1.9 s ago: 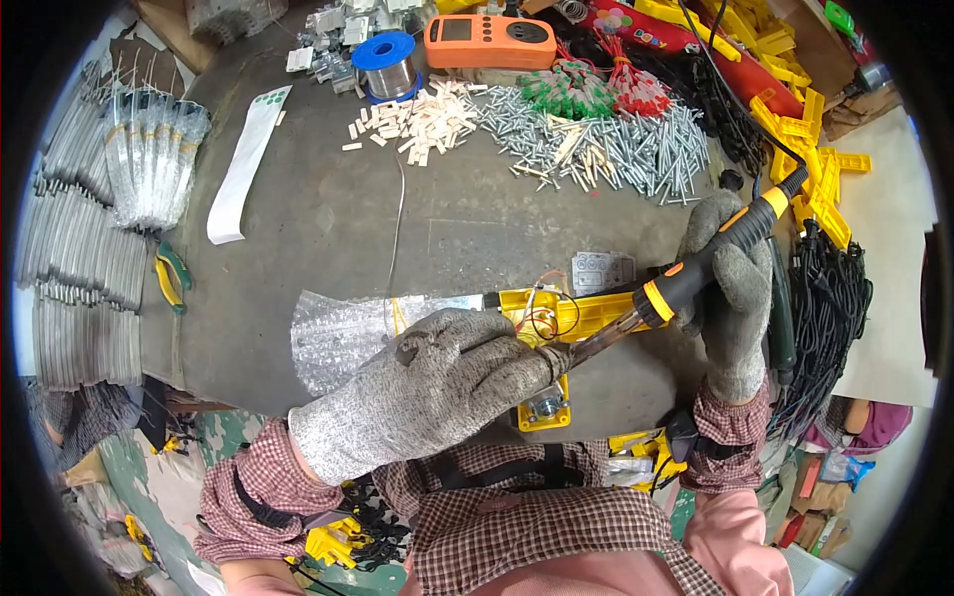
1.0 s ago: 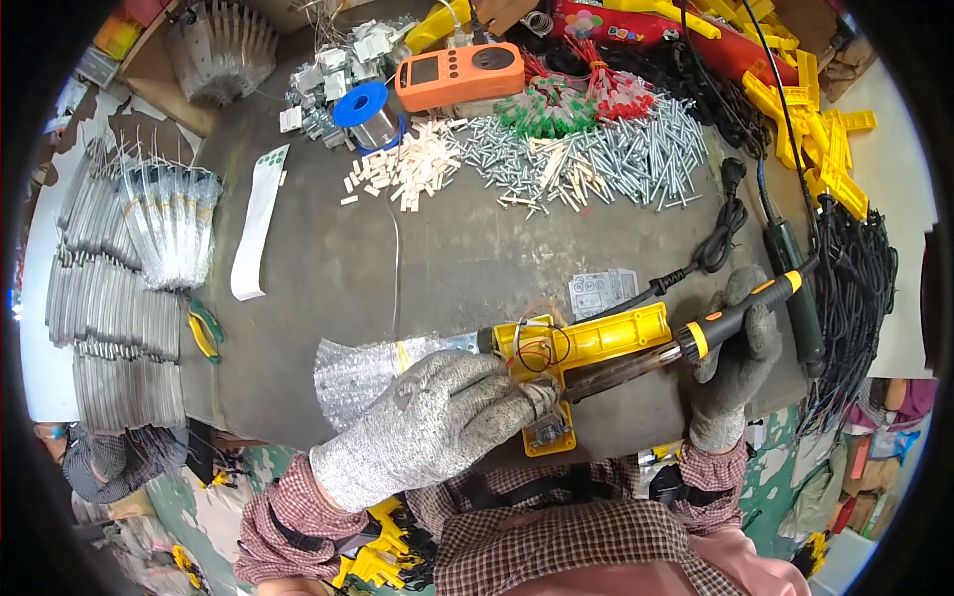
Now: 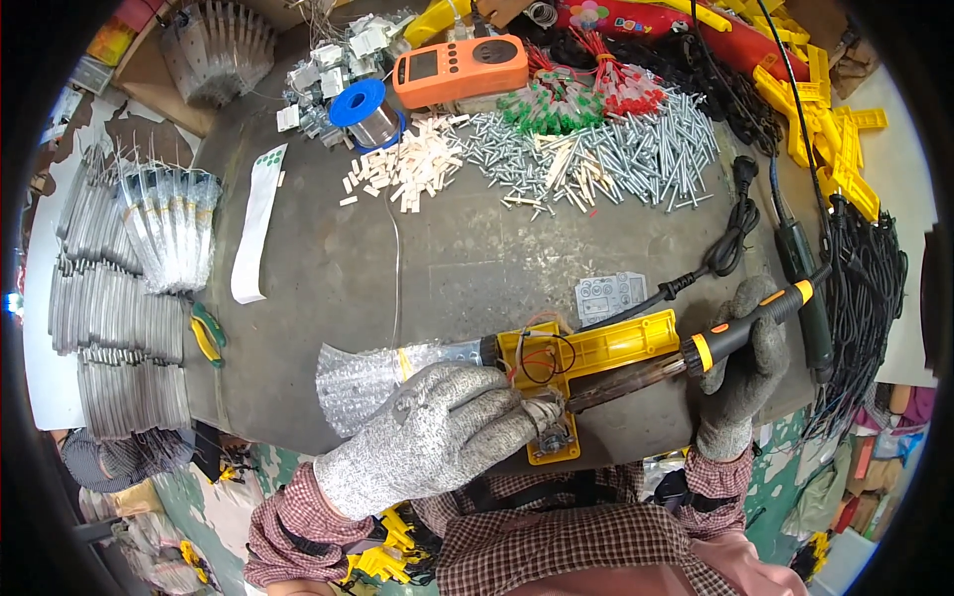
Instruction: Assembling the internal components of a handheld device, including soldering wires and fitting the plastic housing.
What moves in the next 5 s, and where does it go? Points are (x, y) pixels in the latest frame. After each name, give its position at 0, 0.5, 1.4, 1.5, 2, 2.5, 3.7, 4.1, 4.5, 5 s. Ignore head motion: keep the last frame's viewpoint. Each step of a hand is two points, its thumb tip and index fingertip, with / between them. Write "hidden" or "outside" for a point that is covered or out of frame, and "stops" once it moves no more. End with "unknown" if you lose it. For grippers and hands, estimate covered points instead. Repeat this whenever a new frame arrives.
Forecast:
black and yellow soldering iron: (715, 343) (716, 341) (705, 337) (704, 337) (709, 338) (698, 331) (694, 323) stops
strand of solder wire: (398, 280) (398, 280) (398, 280) (398, 280) (405, 277) (399, 284) (424, 284) stops
left hand: (495, 444)/(542, 407) (497, 440)/(543, 405) (502, 444)/(550, 406) (501, 443)/(549, 405) (433, 420)/(443, 385) (435, 447)/(443, 434) (485, 452)/(531, 420) (484, 363)/(473, 349) (562, 363)/(573, 339) (508, 419)/(543, 390)
right hand: (764, 321)/(740, 294) (762, 319)/(739, 301) (748, 313)/(723, 300) (747, 311)/(723, 298) (753, 313)/(728, 305) (729, 299)/(717, 287) (723, 298)/(709, 283) (721, 294)/(705, 285) (716, 296)/(702, 285) (719, 302)/(705, 280)

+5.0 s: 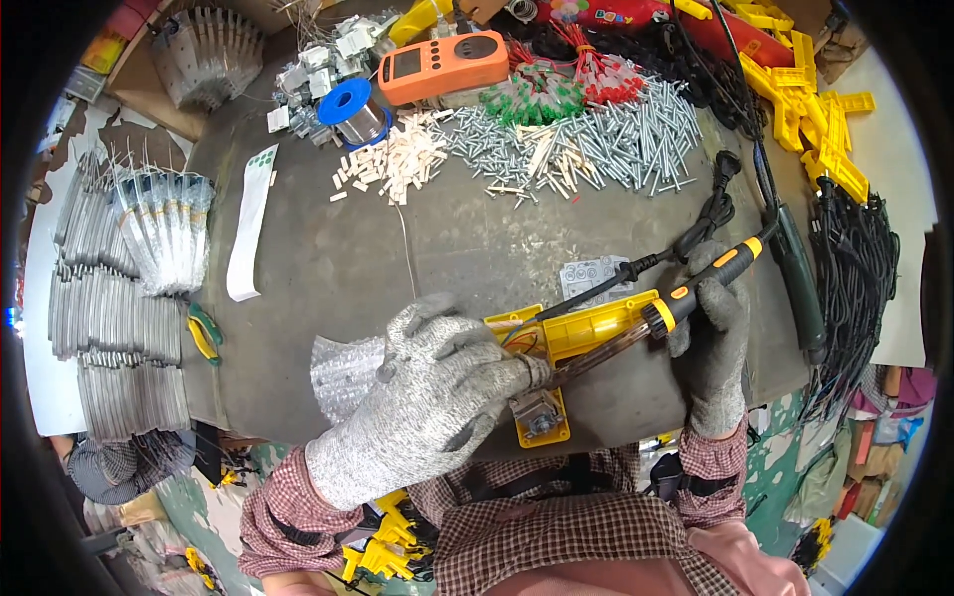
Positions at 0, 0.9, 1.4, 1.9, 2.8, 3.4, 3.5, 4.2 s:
black and yellow soldering iron: (675, 305) (675, 303) (691, 299) (693, 305) (799, 199) (556, 32) (557, 30) (538, 30)
left hand: (496, 404)/(529, 373) (511, 404)/(560, 362) (511, 411)/(559, 370) (504, 407)/(558, 373) (513, 401)/(566, 369) (527, 406)/(576, 369) (528, 406)/(577, 370) (509, 408)/(563, 379)
right hand: (703, 282)/(689, 262) (698, 281)/(684, 268) (718, 271)/(701, 261) (726, 274)/(712, 266) (837, 222)/(811, 176) (548, 38)/(534, 5) (552, 40)/(540, 5) (567, 430)/(554, 402)

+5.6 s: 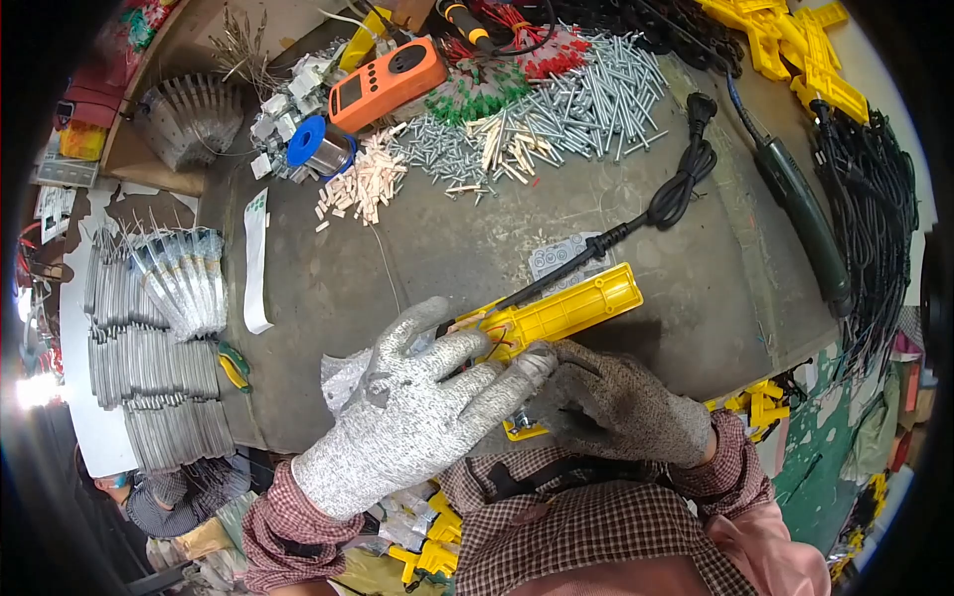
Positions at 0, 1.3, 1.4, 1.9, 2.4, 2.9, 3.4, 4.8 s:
yellow device housing with bubble-wrapped blade: (501, 334) (503, 334) (504, 336) (513, 333) (505, 333) (483, 344) stops
left hand: (485, 402)/(531, 359) (486, 409)/(494, 384) (494, 414)/(504, 395) (507, 403)/(515, 377) (494, 420)/(499, 396) (438, 447)/(469, 422) (464, 408)/(469, 392) (474, 416)/(479, 398)
right hand: (556, 435)/(551, 394) (550, 437)/(535, 392) (551, 441)/(529, 391) (552, 437)/(540, 410) (549, 438)/(527, 402) (547, 439)/(528, 402) (548, 433)/(535, 399) (538, 437)/(521, 389)

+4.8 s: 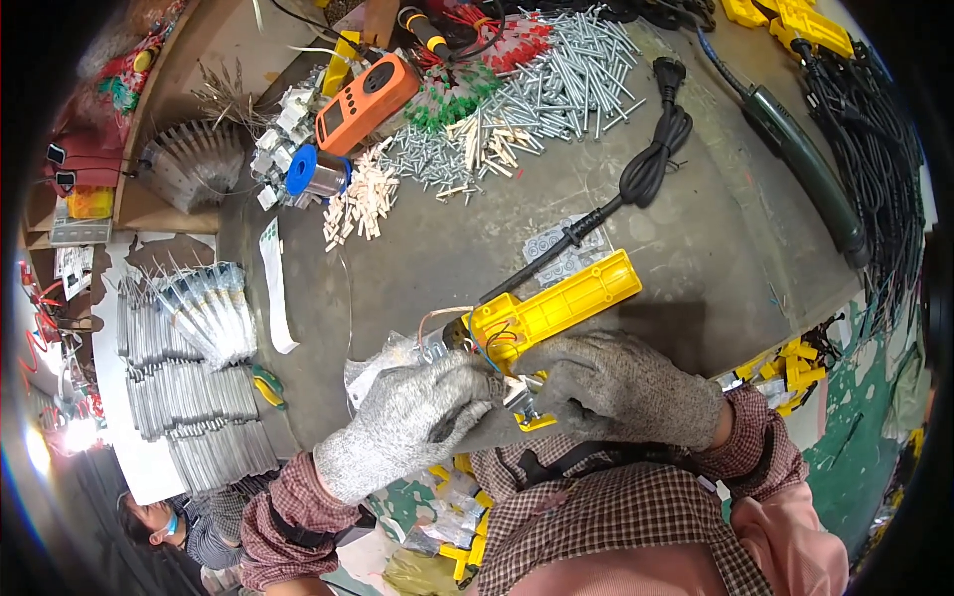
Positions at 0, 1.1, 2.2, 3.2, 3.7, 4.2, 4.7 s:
yellow device housing with bubble-wrapped blade: (490, 332) (510, 326) hidden hidden (496, 328) stops
left hand: (487, 408)/(489, 391) (517, 375)/(533, 365) (478, 244)/(459, 233) (510, 284)/(493, 274) (490, 343)/(471, 310) (546, 450)/(536, 403) (533, 431)/(531, 389)
right hand: (553, 424)/(531, 378) (587, 393)/(578, 373) (375, 373)/(345, 363) (460, 295)/(446, 272) (532, 319)/(523, 296) (583, 430)/(551, 395) (564, 429)/(540, 378)

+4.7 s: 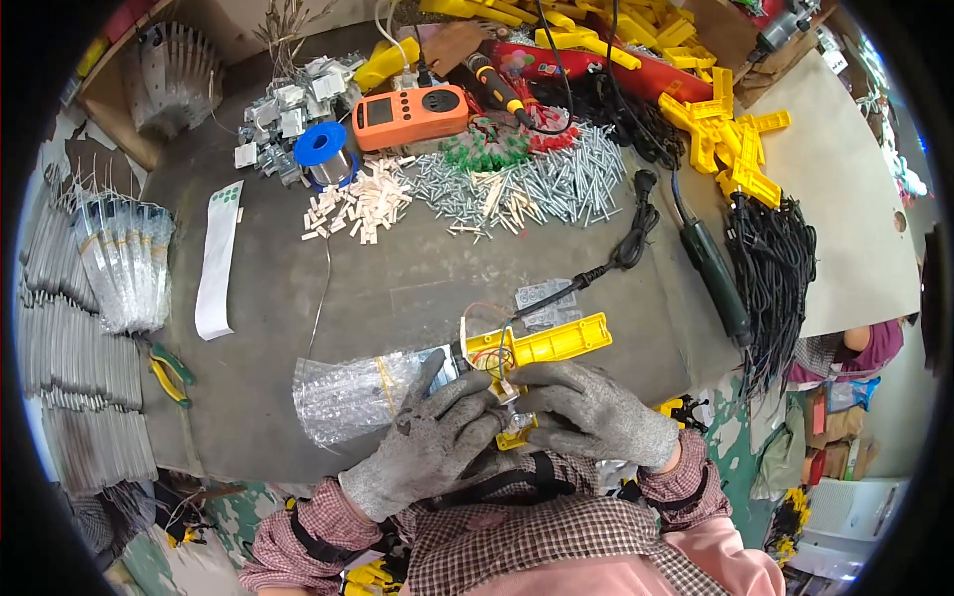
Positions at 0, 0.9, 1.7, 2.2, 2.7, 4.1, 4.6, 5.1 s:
yellow device housing with bubble-wrapped blade: (484, 356) (486, 355) (483, 362) (478, 374) (466, 346) (453, 329) (448, 333) (454, 336)
black bundled power cord with plug: (634, 238) (634, 238) (634, 238) (634, 238) (651, 212) (479, 163) (470, 177) (480, 170)
left hand: (498, 453)/(502, 414) (515, 452)/(507, 410) (499, 443)/(507, 424) (490, 455)/(500, 423) (472, 448)/(481, 397) (483, 420)/(478, 397) (473, 414)/(452, 388) (485, 421)/(457, 411)
right hand: (534, 448)/(523, 401) (536, 435)/(514, 402) (582, 355)/(572, 315) (581, 358)/(569, 327) (649, 159)/(665, 143) (429, 89)/(413, 84) (419, 91)/(402, 84) (419, 93)/(410, 85)

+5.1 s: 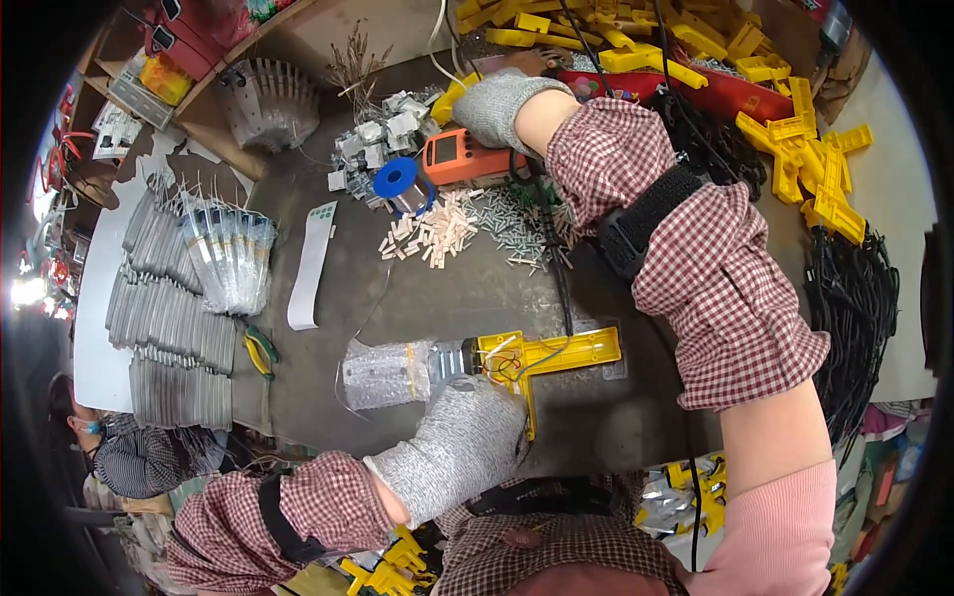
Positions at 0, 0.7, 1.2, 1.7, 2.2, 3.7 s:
yellow device housing with bubble-wrapped blade: (496, 359) (500, 361) (515, 399) (479, 315) (492, 382) (539, 377)
black bundled power cord with plug: (540, 201) (551, 200) (542, 209) (558, 202) (554, 220) (694, 299)
left hand: (509, 441)/(487, 426) (477, 442)/(489, 409) (518, 471)/(538, 454) (499, 277)/(491, 253) (478, 431)/(480, 358) (548, 425)/(571, 372)
right hand: (476, 127)/(471, 118) (497, 130)/(490, 123) (493, 139)/(480, 121) (492, 137)/(475, 120) (503, 142)/(486, 123) (632, 372)/(622, 341)

